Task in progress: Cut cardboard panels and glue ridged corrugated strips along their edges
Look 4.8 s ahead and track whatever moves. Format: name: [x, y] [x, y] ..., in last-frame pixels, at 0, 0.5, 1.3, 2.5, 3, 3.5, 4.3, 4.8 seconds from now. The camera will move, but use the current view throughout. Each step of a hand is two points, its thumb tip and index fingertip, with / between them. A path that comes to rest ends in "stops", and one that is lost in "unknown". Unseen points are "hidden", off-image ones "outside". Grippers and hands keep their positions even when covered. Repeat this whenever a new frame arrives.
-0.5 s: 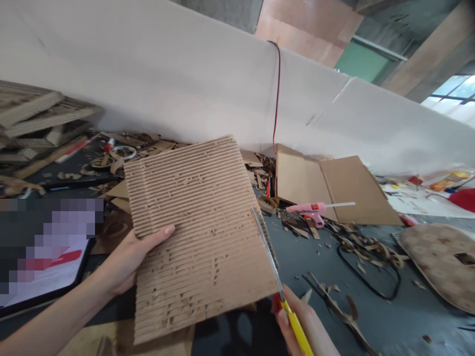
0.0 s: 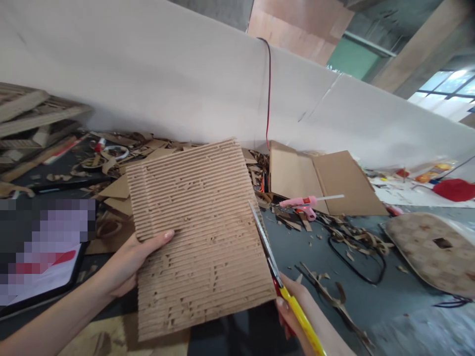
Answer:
ridged corrugated cardboard sheet: [199, 235] [197, 238] [197, 235] [193, 235] [203, 245] [205, 244] [201, 250] [207, 258]
scissors with yellow and red handles: [279, 282] [277, 281] [278, 283] hidden [275, 269] [275, 267] [273, 273] [278, 276]
left hand: [177, 232]/[176, 228] [176, 234]/[175, 231] [176, 234]/[173, 227] [173, 227]/[172, 223] [181, 236]/[180, 230] [183, 237]/[180, 233] [166, 220]/[163, 217] [169, 231]/[170, 225]
right hand: [273, 290]/[261, 293] [264, 282]/[261, 292] [262, 279]/[257, 285] unknown

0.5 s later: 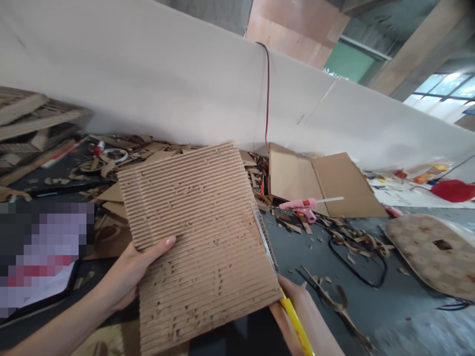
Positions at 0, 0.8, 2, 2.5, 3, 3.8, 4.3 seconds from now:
ridged corrugated cardboard sheet: [197, 243] [197, 240] [194, 239] [204, 250] [206, 249] [202, 255] [208, 264]
scissors with yellow and red handles: [279, 287] [280, 289] hidden [278, 275] [277, 272] [275, 279] [281, 281]
left hand: [177, 239]/[175, 236] [176, 239]/[174, 232] [174, 232]/[173, 227] [182, 241]/[180, 235] [184, 242]/[181, 238] [166, 225]/[164, 221] [169, 236]/[170, 230]

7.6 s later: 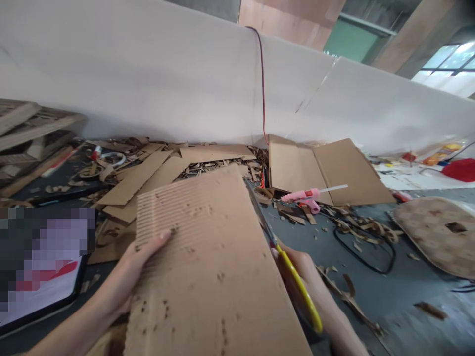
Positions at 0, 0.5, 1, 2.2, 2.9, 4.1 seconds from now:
ridged corrugated cardboard sheet: [204, 267] [196, 127] [214, 163] stops
scissors with yellow and red handles: [276, 247] [338, 261] [335, 257] [341, 264] stops
flat cardboard panel with ridged edge: hidden [211, 244] [219, 242] [211, 286] stops
narrow corrugated cardboard strip: hidden [275, 236] [275, 236] [260, 267] [256, 273] [414, 255]
left hand: [172, 232]/[176, 228] [166, 137]/[182, 144] [221, 276]/[217, 231] [254, 254]/[247, 242] [248, 220]/[244, 202] [198, 171]/[195, 171]
right hand: [267, 251]/[272, 271] [337, 269]/[347, 280] [331, 248]/[332, 239] [268, 275]/[262, 283] [265, 276]/[256, 286] [386, 224]/[359, 190]

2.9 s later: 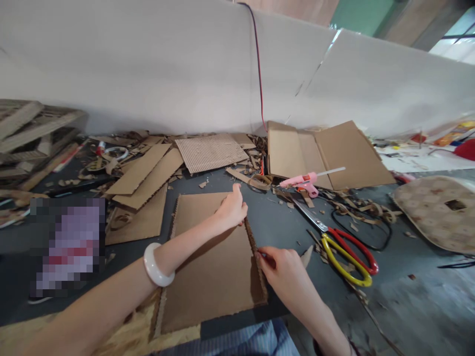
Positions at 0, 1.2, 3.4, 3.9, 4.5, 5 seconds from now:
ridged corrugated cardboard sheet: [211, 152] [212, 151] [210, 221] [209, 223] [206, 213] [188, 199]
scissors with yellow and red handles: [331, 238] [331, 238] hidden hidden [307, 274] [287, 247]
narrow corrugated cardboard strip: [255, 251] [395, 224] hidden hidden hidden hidden
left hand: [246, 204]/[242, 188] [197, 160]/[194, 161] [155, 181]/[158, 181] [155, 181]/[157, 180] [148, 174]/[156, 177] [127, 189]/[147, 184]
right hand: [261, 252]/[254, 262] [366, 196]/[347, 168] unknown

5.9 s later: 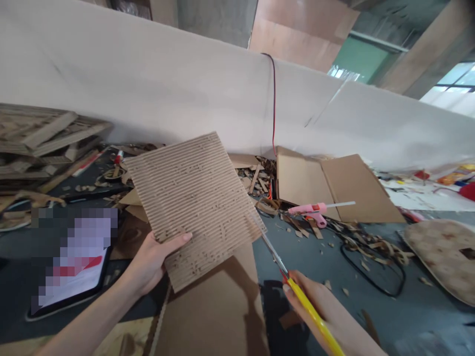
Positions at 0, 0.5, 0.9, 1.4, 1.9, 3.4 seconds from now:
ridged corrugated cardboard sheet: [195, 205] [190, 203] [187, 200] [192, 203] [192, 204] [193, 213]
scissors with yellow and red handles: [286, 277] [284, 270] [285, 279] [284, 284] [282, 286] [272, 286]
right hand: [281, 288]/[289, 300] [283, 279]/[281, 286] [280, 291]/[283, 295] [279, 289]/[280, 299] [275, 293]/[284, 309] [268, 290]/[276, 314]

